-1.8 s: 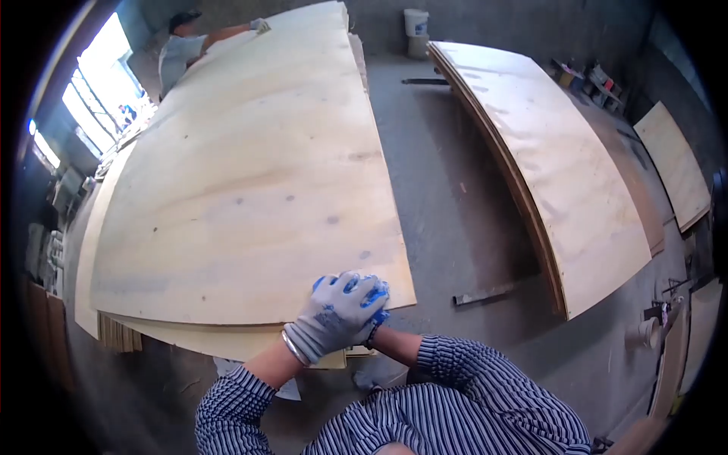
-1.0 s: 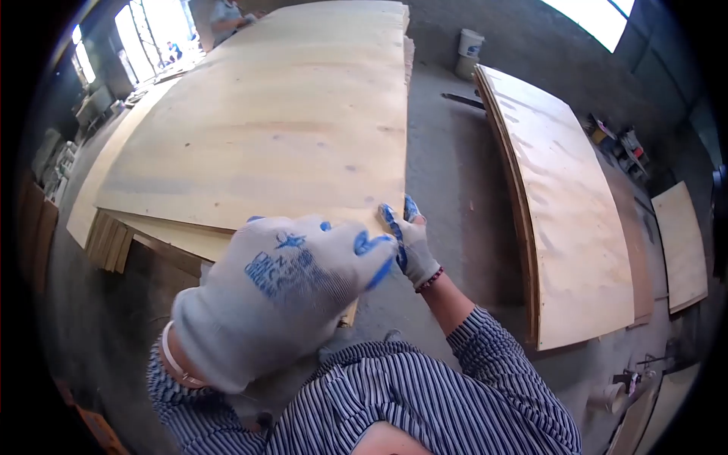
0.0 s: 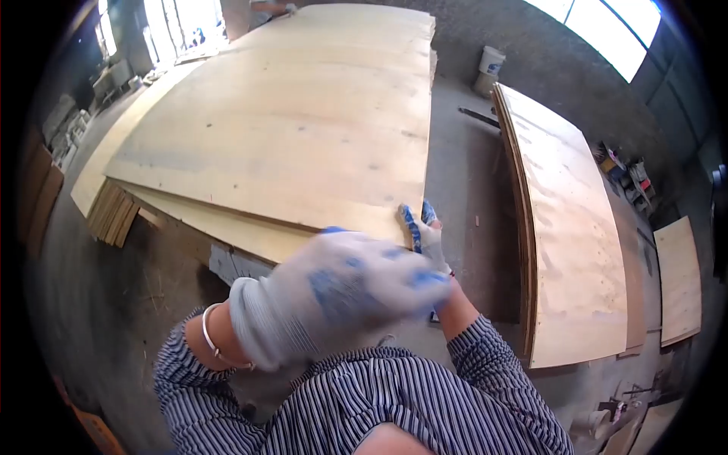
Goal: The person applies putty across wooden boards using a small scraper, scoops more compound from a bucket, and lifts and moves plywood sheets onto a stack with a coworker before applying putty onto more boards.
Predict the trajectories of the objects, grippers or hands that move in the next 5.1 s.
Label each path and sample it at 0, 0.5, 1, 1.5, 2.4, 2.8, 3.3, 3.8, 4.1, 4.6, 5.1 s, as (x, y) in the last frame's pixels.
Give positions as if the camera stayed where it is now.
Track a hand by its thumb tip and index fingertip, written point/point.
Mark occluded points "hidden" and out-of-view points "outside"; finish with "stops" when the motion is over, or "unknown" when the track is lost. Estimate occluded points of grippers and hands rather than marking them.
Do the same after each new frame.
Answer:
large plywood sheet: (307, 114) (307, 114) (307, 114) (307, 114) (307, 114) (307, 114) (307, 114) (307, 114) (307, 114) (334, 81) (349, 70)
left hand: (404, 308)/(423, 289) (301, 220)/(301, 207) (299, 220)/(298, 209) (299, 218)/(299, 207) (298, 213)/(298, 203) (298, 213)/(298, 203) (296, 213)/(297, 202) (302, 212)/(303, 201) (302, 209)/(302, 199) (284, 211)/(277, 190) (275, 194)/(274, 176)
right hand: (406, 208)/(406, 198) (406, 212)/(406, 199) (404, 211)/(405, 198) (406, 209)/(405, 199) (404, 205)/(407, 194) (403, 204)/(405, 193) (403, 203)/(405, 191) (409, 205)/(411, 194) (408, 202)/(411, 191) (395, 208)/(396, 195) (398, 195)/(391, 196)

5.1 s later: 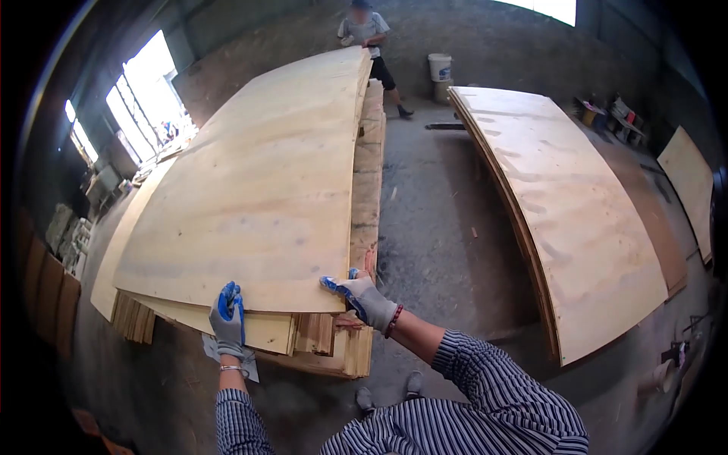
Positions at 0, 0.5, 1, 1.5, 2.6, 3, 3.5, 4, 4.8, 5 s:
large plywood sheet: (259, 176) (240, 222) (306, 192) (311, 155) (642, 191) (648, 292) stops
left hand: (237, 301)/(231, 286) (206, 336)/(194, 324) (184, 317)/(167, 308) (140, 284)/(119, 280) (652, 141)/(645, 139) (529, 164)/(533, 161) (550, 256)/(552, 255) (584, 292)/(581, 297) (607, 325)/(600, 327) (611, 338)/(602, 338)
right hand: (326, 280)/(325, 280) (347, 365)/(349, 357) (519, 356)/(518, 354) (450, 358)/(447, 360) (541, 312)/(538, 322) (556, 334)/(543, 340) (567, 404)/(562, 399) outside outside outside

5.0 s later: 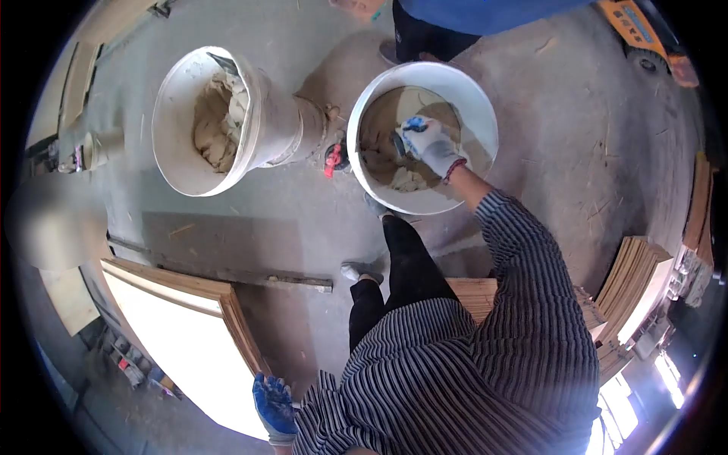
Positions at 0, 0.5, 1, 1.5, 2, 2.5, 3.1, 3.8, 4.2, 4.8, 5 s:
small putty scraper: (399, 142) (399, 142) (420, 129) (367, 258) (216, 365) (193, 321) (223, 313) (197, 333) (175, 296) (243, 340) (266, 349)
left hand: (257, 386)/(259, 372) (278, 364)/(282, 353) (286, 355)/(288, 342) (325, 367)/(324, 357) (304, 369)/(300, 365) (266, 363)/(262, 370) (266, 361)/(261, 367) (257, 368)/(253, 373) (264, 370)/(259, 375) (259, 368)/(255, 372) (255, 366)/(252, 371)
right hand: (404, 133)/(404, 131) (393, 145)/(395, 141) (422, 129)/(414, 124) (367, 257)/(357, 248) (206, 366)/(207, 361) (187, 321)/(188, 321) (222, 313)/(221, 313) (194, 333)/(194, 333) (170, 297)/(170, 295) (244, 340)/(242, 340) (265, 347)/(262, 348)

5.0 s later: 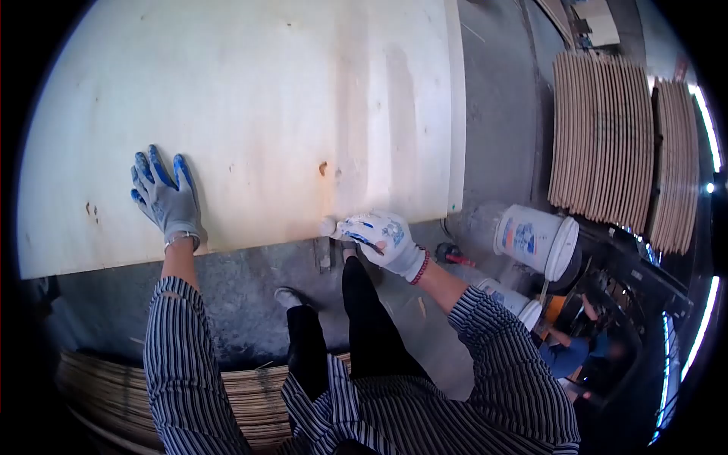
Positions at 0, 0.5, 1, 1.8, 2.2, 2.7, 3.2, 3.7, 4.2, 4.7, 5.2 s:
small putty scraper: (350, 232) (369, 67) (352, 190) (316, 133) (310, 143) (170, 240) (180, 180) (159, 172) (142, 271) (113, 69) (93, 173)
left hand: (176, 160)/(150, 148) (175, 167)/(150, 154) (186, 163)/(159, 149) (117, 194)/(100, 174) (122, 196)/(103, 174) (114, 191)/(102, 164) (76, 210)/(63, 192) (87, 214)/(73, 194) (59, 208)/(54, 191) (44, 251)/(35, 247) (47, 252)/(38, 247)
right hand: (363, 234)/(349, 223) (369, 58)/(369, 55) (358, 194)/(348, 185) (315, 131)/(315, 126) (305, 150)/(308, 141) (172, 239)/(170, 224) (181, 183)/(179, 171) (156, 169)/(159, 160) (139, 263)/(139, 251) (113, 54)/(114, 50) (92, 173)/(92, 167)

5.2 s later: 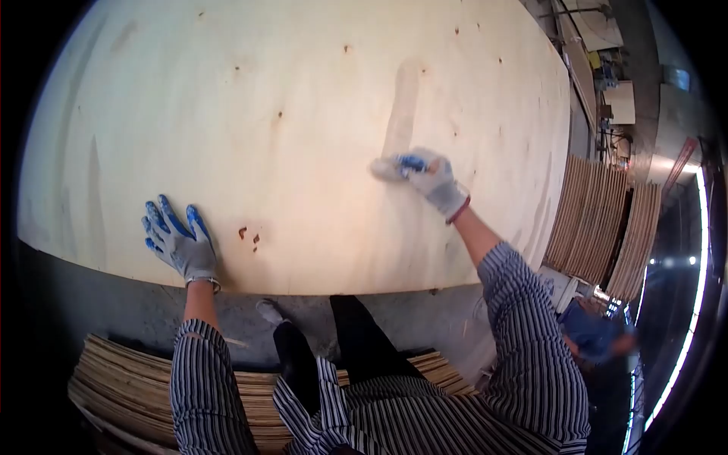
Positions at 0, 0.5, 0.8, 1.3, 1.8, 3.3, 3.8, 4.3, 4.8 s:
small putty scraper: (400, 166) (357, 275) (320, 186) (279, 294) (300, 179) (118, 348) hidden hidden hidden
left hand: (187, 208)/(159, 195) (179, 189)/(150, 179) (181, 193)/(151, 183) (190, 194)/(159, 183) (145, 284)/(134, 265) unknown
right hand: (401, 167)/(397, 159) (355, 284)/(349, 272) (324, 181)/(324, 171) (289, 294)/(267, 284) (295, 174)/(303, 173) (116, 347)/(109, 341) unknown

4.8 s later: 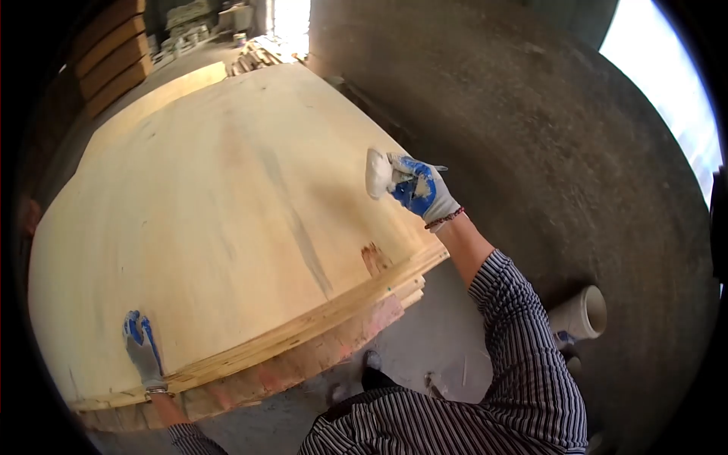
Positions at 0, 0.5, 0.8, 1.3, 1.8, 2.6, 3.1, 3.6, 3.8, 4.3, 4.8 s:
small putty scraper: (396, 174) (345, 179) (384, 258) (335, 235) (257, 265) (187, 212) (202, 349) (169, 279) (171, 344) (147, 327) (159, 363)
left hand: (141, 326)/(133, 315) (139, 343)/(131, 332) (140, 338)/(133, 328) (151, 318)/(145, 312) (96, 361)/(91, 352) (107, 364)/(99, 359) (107, 349)/(103, 346) (108, 348)/(104, 345) (110, 358)/(105, 353) (109, 390)/(102, 380) (130, 442)/(125, 436)
right hand: (401, 161)/(390, 160) (344, 182)/(343, 180) (386, 263)/(382, 253) (325, 227)/(336, 222) (259, 261)/(252, 254) (188, 215)/(188, 210) (204, 356)/(198, 347) (167, 281)/(176, 271) (173, 349)/(171, 341) (142, 322)/(146, 315) (154, 359)/(151, 349)

